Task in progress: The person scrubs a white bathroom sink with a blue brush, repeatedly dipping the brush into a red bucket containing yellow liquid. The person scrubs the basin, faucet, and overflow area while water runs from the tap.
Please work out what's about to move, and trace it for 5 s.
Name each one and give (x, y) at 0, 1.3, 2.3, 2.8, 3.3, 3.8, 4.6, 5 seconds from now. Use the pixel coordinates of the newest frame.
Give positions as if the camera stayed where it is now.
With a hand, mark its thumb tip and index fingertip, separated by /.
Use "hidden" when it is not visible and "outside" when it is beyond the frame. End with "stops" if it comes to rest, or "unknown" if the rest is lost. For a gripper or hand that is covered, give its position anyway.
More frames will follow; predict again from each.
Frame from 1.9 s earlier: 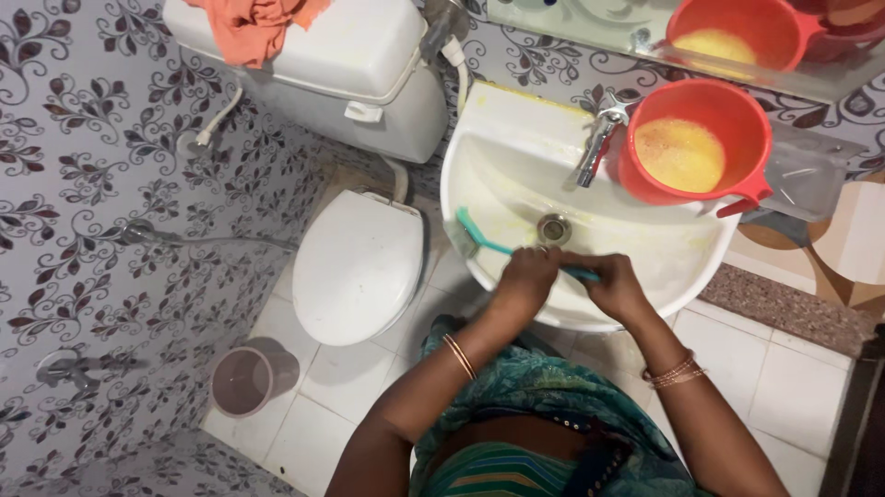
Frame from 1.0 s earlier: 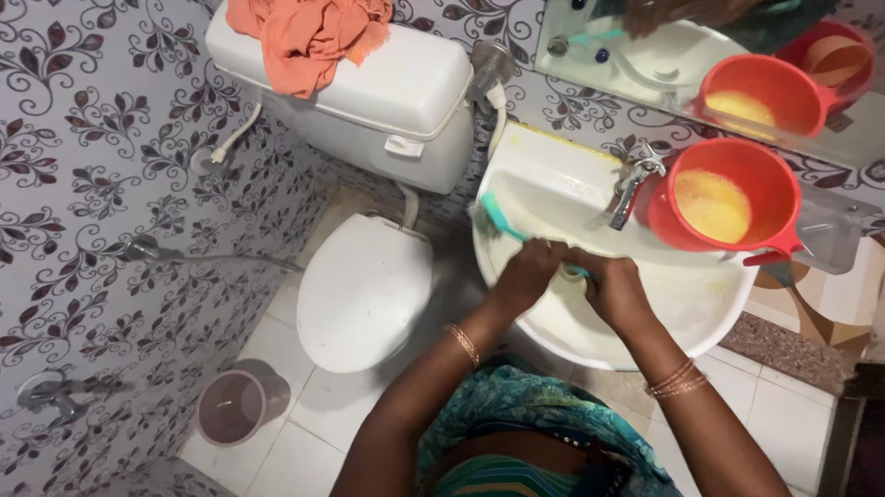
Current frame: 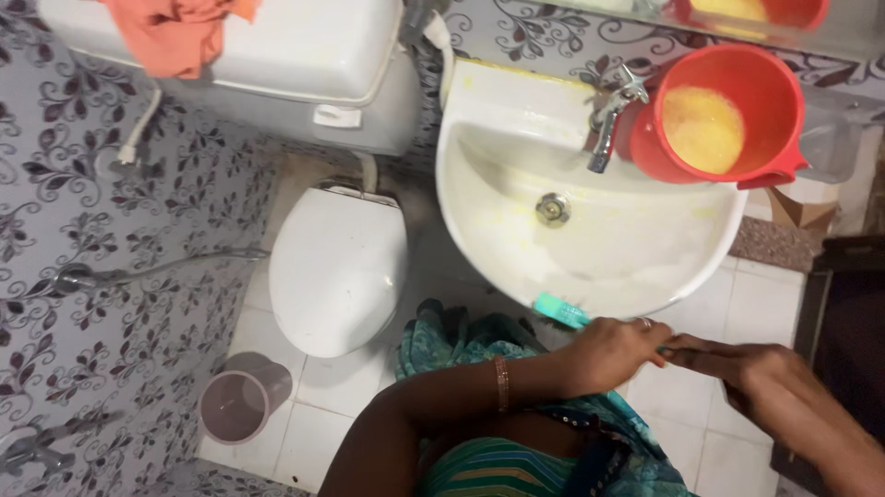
turquoise scrub brush: (586, 323) (655, 267) (533, 247) (521, 212) (515, 212) (512, 234) (516, 183) (515, 226)
left hand: (656, 357)/(661, 340) (657, 279)/(657, 255) (572, 249)/(573, 241) (543, 226)/(553, 213) (542, 221)/(542, 213) (557, 241)/(555, 240) (539, 199)/(541, 191) (547, 238)/(548, 231)
right hand: (749, 392)/(674, 352) (670, 266)/(666, 260) (589, 261)/(564, 254) (567, 243)/(546, 225) (563, 234)/(550, 218) (573, 249)/(567, 236) (555, 211)/(534, 194) (568, 246)/(546, 233)

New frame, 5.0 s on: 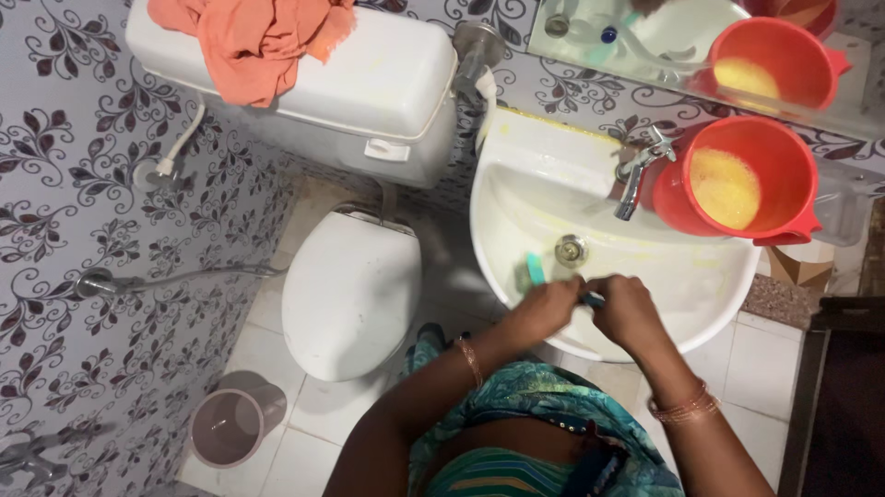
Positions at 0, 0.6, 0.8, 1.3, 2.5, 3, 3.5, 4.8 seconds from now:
turquoise scrub brush: (545, 284) (550, 290) (558, 253) (560, 269) (635, 291) (606, 315) (561, 310) (532, 277)
left hand: (573, 298)/(574, 291) (578, 305)/(580, 298) (575, 272)/(581, 266) (587, 286)/(590, 279) (652, 313)/(653, 304) (641, 322)/(637, 317) (599, 317)/(594, 313) (581, 303)/(574, 294)
right hand: (597, 309)/(576, 294) (607, 316)/(584, 300) (595, 288)/(576, 270) (612, 301)/(595, 281) (681, 317)/(661, 311) (678, 336)/(650, 322) (625, 325)/(608, 309) (592, 313)/(586, 296)

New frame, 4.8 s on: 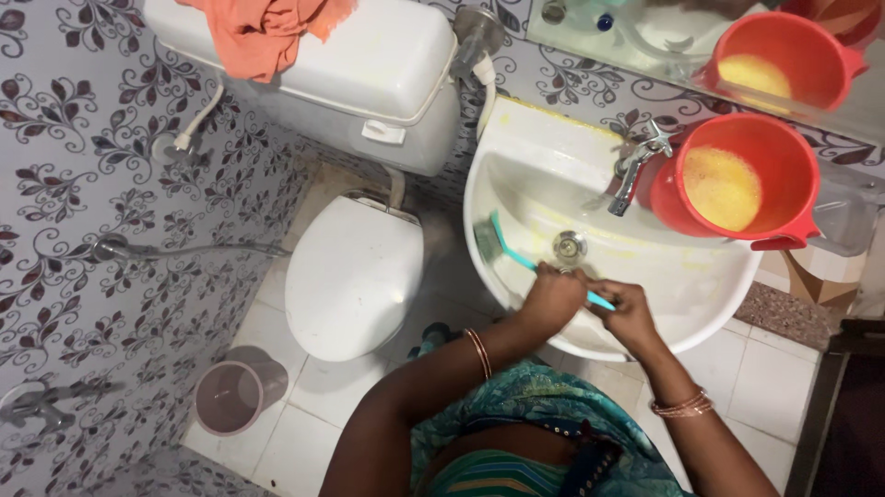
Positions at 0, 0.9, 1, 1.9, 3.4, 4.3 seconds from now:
turquoise scrub brush: (530, 265) (537, 265) (546, 295) (568, 264) (698, 295) (655, 280)
left hand: (577, 294)/(571, 284) (564, 284)/(571, 278) (570, 311)/(573, 305) (586, 286)/(591, 278) (693, 338)/(697, 314) (659, 320)/(663, 298)
right hand: (587, 304)/(582, 287) (587, 295)/(567, 272) (605, 331)/(576, 312) (606, 293)/(589, 280) (691, 338)/(698, 325) (656, 329)/(659, 315)

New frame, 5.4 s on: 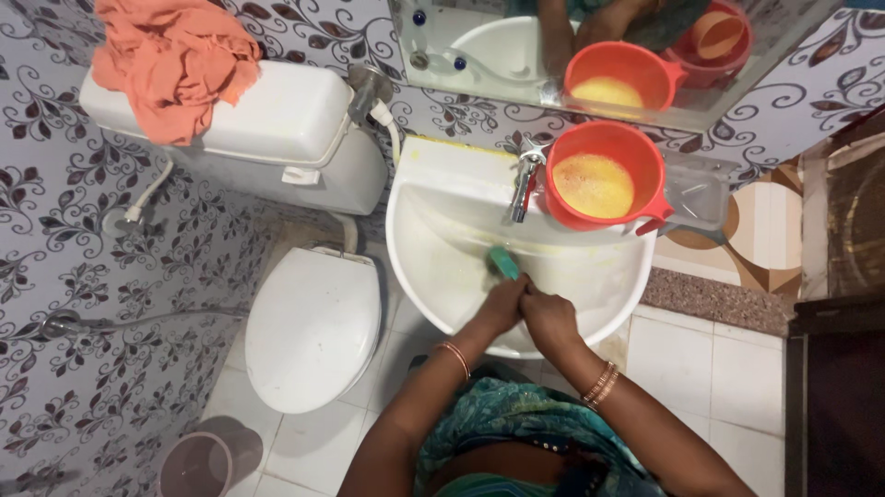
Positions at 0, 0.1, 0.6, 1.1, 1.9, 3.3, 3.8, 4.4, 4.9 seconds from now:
turquoise scrub brush: (516, 275) (533, 282) (470, 267) (456, 271) (441, 242) (452, 267) (450, 270) (487, 190) (569, 180)
left hand: (530, 301)/(530, 284) (555, 308)/(554, 296) (500, 282)/(499, 279) (479, 286)/(486, 281) (465, 263)/(469, 260) (480, 282)/(481, 280) (474, 290)/(474, 288) (500, 238)/(510, 223) (586, 217)/(611, 182)
right hand: (531, 306)/(529, 308) (552, 327)/(547, 320) (517, 296)/(501, 279) (493, 293)/(486, 277) (474, 276)/(474, 260) (494, 298)/(492, 282) (492, 302)/(489, 285) (515, 262)/(512, 226) (596, 215)/(586, 196)

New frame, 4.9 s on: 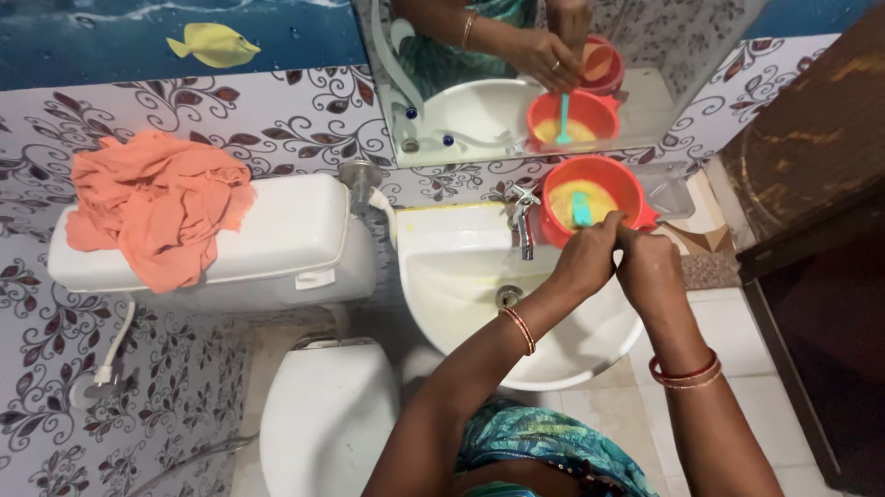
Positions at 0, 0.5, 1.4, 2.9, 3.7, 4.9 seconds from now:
turquoise scrub brush: (585, 224) (588, 198) (515, 228) (551, 302) (549, 287) (511, 305)
left hand: (607, 250)/(620, 215) (618, 238)/(632, 205) (538, 259)/(539, 235) (573, 347)/(580, 336) (569, 328)/(574, 323) (511, 329)/(533, 304)
right hand: (625, 247)/(610, 234) (637, 252)/(615, 235) (546, 281)/(536, 262) (597, 386)/(572, 354) (583, 358)/(570, 331) (604, 243)/(611, 233)

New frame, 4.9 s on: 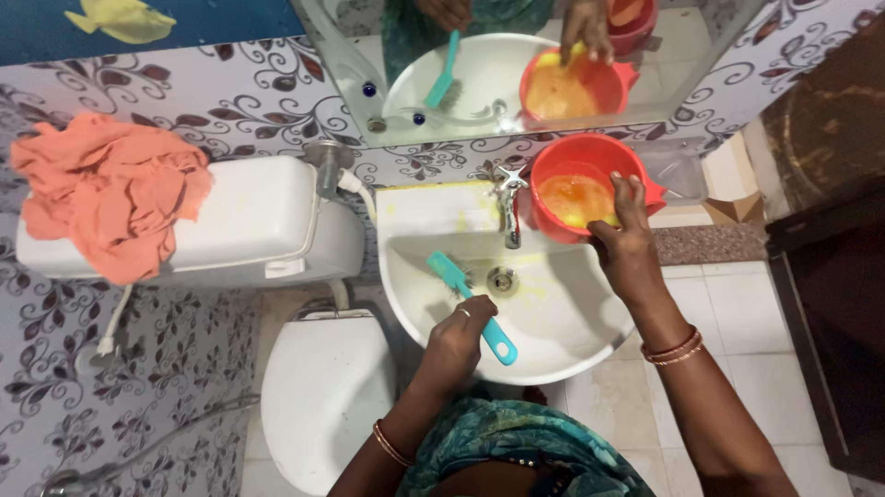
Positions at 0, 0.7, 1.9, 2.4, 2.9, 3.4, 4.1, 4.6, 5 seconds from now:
turquoise scrub brush: (470, 304) (454, 354) (468, 366) (579, 287) (565, 261) (553, 240) (532, 268) (589, 276) (559, 262)
red plastic bucket with handle: (585, 188) (448, 204) (401, 199) stops
left hand: (469, 329)/(492, 306) (461, 387)/(473, 368) (478, 397)/(491, 378) (605, 354)/(609, 339) (586, 309)/(593, 291) (574, 275)/(572, 272) (560, 300)/(560, 299) (613, 327)/(621, 304) (587, 295)/(586, 272)
right hand: (585, 237)/(593, 227) (478, 247)/(483, 234) (524, 307)/(527, 274) (609, 406)/(629, 315) (606, 325)/(594, 273) (584, 280)/(575, 246) (582, 308)/(559, 271) (625, 337)/(625, 285) (603, 307)/(600, 268)

